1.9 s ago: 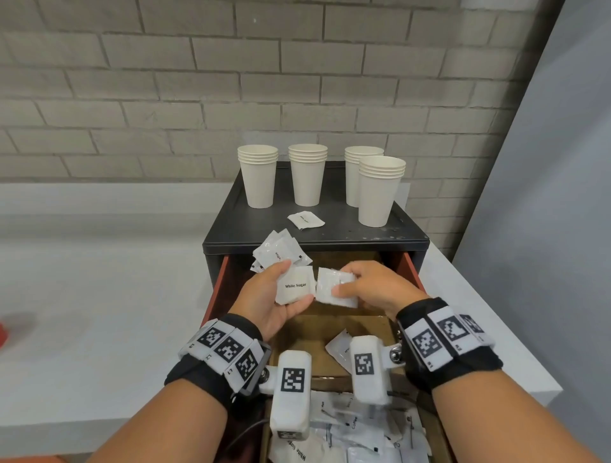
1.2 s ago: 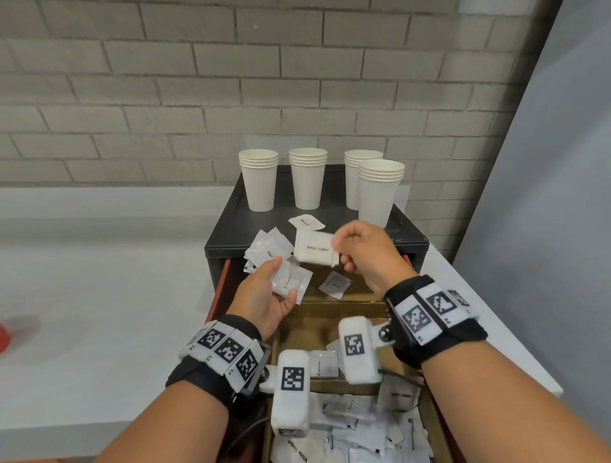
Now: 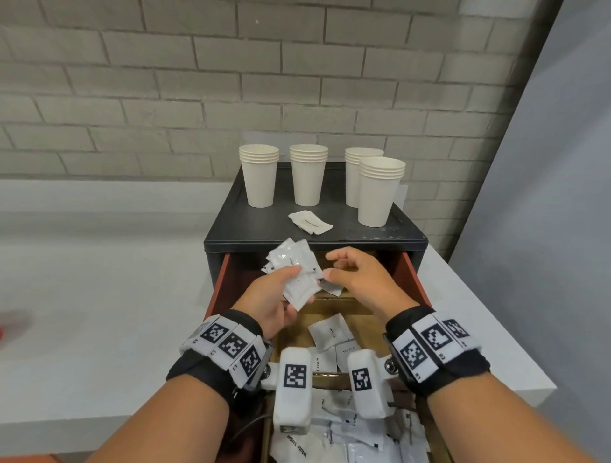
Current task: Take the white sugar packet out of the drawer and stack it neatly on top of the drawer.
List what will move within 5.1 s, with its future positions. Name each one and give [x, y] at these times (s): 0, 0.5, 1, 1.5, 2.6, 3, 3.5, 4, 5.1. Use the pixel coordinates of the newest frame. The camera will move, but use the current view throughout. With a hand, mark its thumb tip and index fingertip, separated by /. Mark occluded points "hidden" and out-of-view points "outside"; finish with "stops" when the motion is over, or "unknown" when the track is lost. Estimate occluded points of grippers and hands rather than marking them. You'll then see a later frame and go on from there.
bunch of white packets: [294, 267] [308, 281] [289, 270] [292, 265] [282, 265] [280, 264] [292, 268] [286, 267] [298, 272]
glossy white packet: hidden [322, 269] [347, 274] hidden hidden hidden hidden hidden hidden
glossy white packet: hidden hidden hidden [309, 285] [328, 264] [326, 265] [327, 332] [327, 332] hidden
glossy white packet: hidden hidden hidden hidden hidden hidden [303, 282] [346, 276] hidden
left hand: [299, 267]/[303, 272] [311, 266]/[323, 279] [290, 265]/[286, 266] [292, 261]/[294, 261] [288, 265]/[283, 262] [289, 265]/[282, 261] [300, 274]/[295, 261] [286, 264]/[284, 263] [296, 276]/[294, 271]
right hand: [322, 270]/[322, 255] [331, 264]/[329, 267] [366, 276]/[355, 263] [313, 289]/[312, 286] [346, 250]/[339, 249] [342, 267]/[336, 253] [311, 279]/[316, 278] [349, 273]/[350, 264] [333, 282]/[328, 278]

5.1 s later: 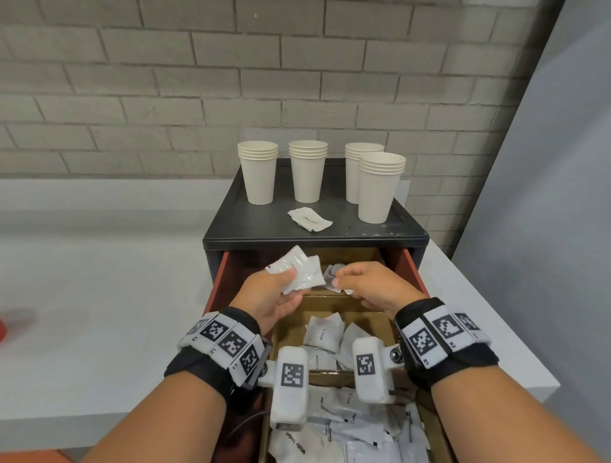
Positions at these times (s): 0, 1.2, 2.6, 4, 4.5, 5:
bunch of white packets: [297, 269] [308, 269] [306, 291] hidden hidden hidden
left hand: [295, 273]/[293, 268] [296, 271]/[290, 259] [300, 287]/[303, 278] outside/[382, 426] outside/[419, 409] [386, 460]/[407, 419]
right hand: [333, 280]/[327, 275] [335, 289]/[324, 287] [320, 293]/[319, 287] [427, 322]/[419, 277] stops

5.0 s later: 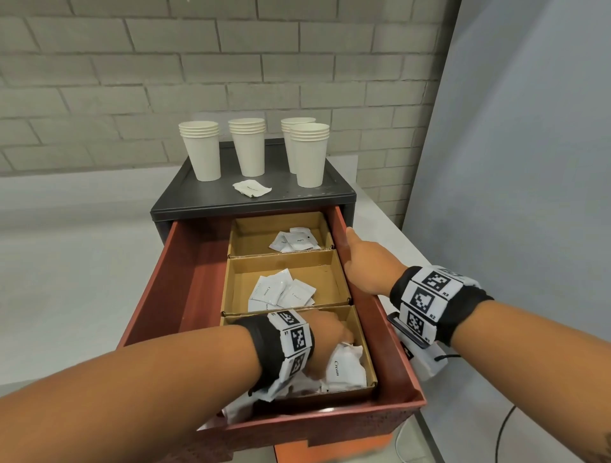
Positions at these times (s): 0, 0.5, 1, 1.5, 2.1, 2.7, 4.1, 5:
bunch of white packets: [342, 361] [317, 318] [298, 293] [261, 229] [225, 215] [233, 238] [235, 241] [246, 244]
small white labelled packet: hidden hidden hidden [236, 203] [194, 202] [206, 224] [209, 224] [224, 216]
glossy white packet: hidden hidden hidden hidden [267, 252] [288, 236] hidden hidden
left hand: [320, 371]/[340, 342] [306, 325]/[316, 324] [293, 317]/[296, 302] [268, 230]/[269, 220] [227, 214]/[223, 207] [236, 230]/[225, 225] [234, 230]/[226, 223] [229, 221]/[244, 222]
right hand: [350, 261]/[347, 225] [349, 261]/[348, 225] [344, 262]/[345, 228] [321, 213]/[318, 193] [274, 255]/[259, 233] [281, 232]/[293, 222] [226, 242]/[231, 225] [249, 243]/[248, 238]

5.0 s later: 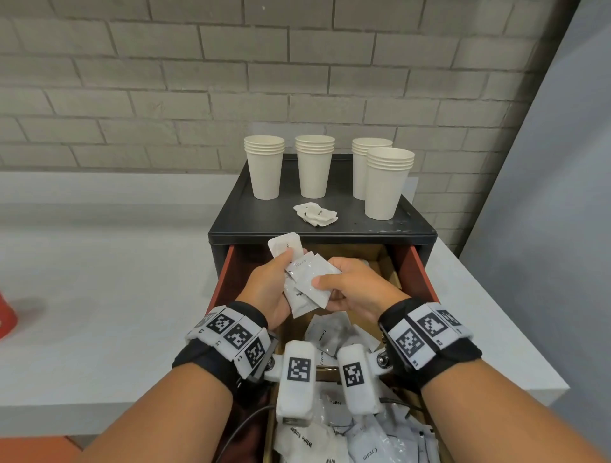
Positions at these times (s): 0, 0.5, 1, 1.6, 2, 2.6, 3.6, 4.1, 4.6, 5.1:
bunch of white packets: [306, 281] [316, 262] [332, 251] [320, 260] [340, 249] [340, 247] [321, 275] [304, 272] [302, 274] [298, 265]
small white labelled packet: [285, 246] [276, 229] [281, 214] stops
white creamer packet: hidden hidden hidden [306, 248] [295, 248] [319, 309] hidden hidden hidden hidden
white creamer packet: hidden hidden hidden hidden hidden hidden [339, 276] [352, 280] [337, 317] hidden
left hand: [291, 253]/[305, 254] [283, 228]/[289, 237] [280, 213]/[265, 199] [303, 254]/[314, 249] [293, 256]/[298, 243] [321, 289]/[324, 288] [309, 283]/[313, 260] [301, 267]/[293, 257] [302, 277]/[294, 258] [292, 268]/[292, 258]
right hand: [311, 282]/[309, 274] [318, 262]/[319, 251] [334, 249]/[336, 239] [323, 261]/[322, 247] [344, 249]/[344, 235] [346, 246]/[346, 232] [332, 282]/[326, 267] [354, 263]/[358, 266] [329, 276]/[328, 281] [330, 299]/[322, 287]

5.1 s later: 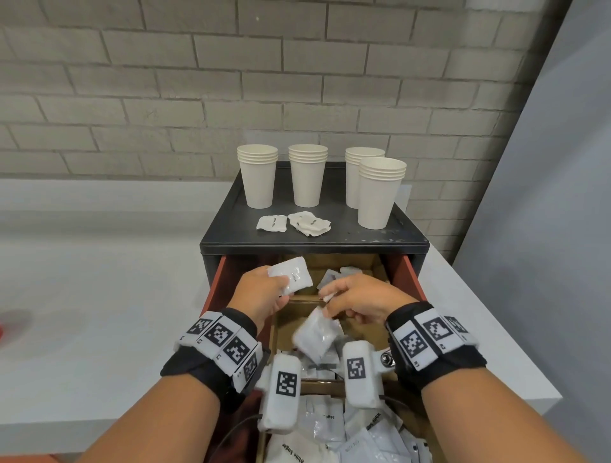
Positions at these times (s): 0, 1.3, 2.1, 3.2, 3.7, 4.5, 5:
bunch of white packets: hidden [394, 458] outside [406, 377] [328, 268] [285, 269] [290, 272]
left hand: [285, 279]/[285, 268] outside/[378, 393] outside/[414, 412] [404, 406]/[398, 380] [341, 268]/[339, 258] [292, 267]/[285, 255] [302, 274]/[301, 260]
right hand: [323, 310]/[315, 297] [420, 336]/[434, 290] [417, 340]/[421, 290] [412, 337]/[419, 306] [356, 262]/[362, 224] [333, 297]/[325, 290] [292, 288]/[298, 279]

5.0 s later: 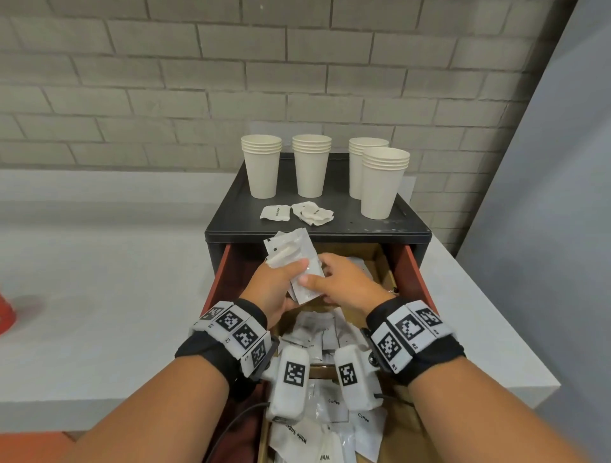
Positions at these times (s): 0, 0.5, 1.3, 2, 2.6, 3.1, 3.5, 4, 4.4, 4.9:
bunch of white packets: [293, 260] [289, 256] [297, 259] [295, 256] [266, 241] [268, 242] [259, 240] [260, 241] [253, 243] [293, 259]
white sugar packet: hidden hidden [297, 275] [307, 279] [299, 261] [311, 213] [305, 221] [284, 206] stops
glossy white packet: [305, 279] [339, 287] [343, 318] hidden hidden hidden hidden hidden hidden hidden
white coffee packet: hidden hidden hidden hidden hidden hidden hidden [289, 252] [336, 272] hidden
left hand: [305, 262]/[304, 248] [292, 253]/[291, 244] [295, 252]/[296, 248] [295, 244]/[310, 247] [266, 233]/[275, 228] [257, 229]/[267, 226] [252, 232]/[253, 224] [257, 232]/[264, 224] [260, 236]/[256, 234] [303, 256]/[308, 255]
right hand: [295, 275]/[301, 268] [336, 282]/[325, 273] [335, 298]/[326, 289] [291, 283]/[298, 235] [303, 259]/[307, 262] [310, 228]/[308, 219] [322, 216]/[312, 213] [293, 247]/[292, 220] [350, 265]/[336, 262] [301, 271]/[306, 252]

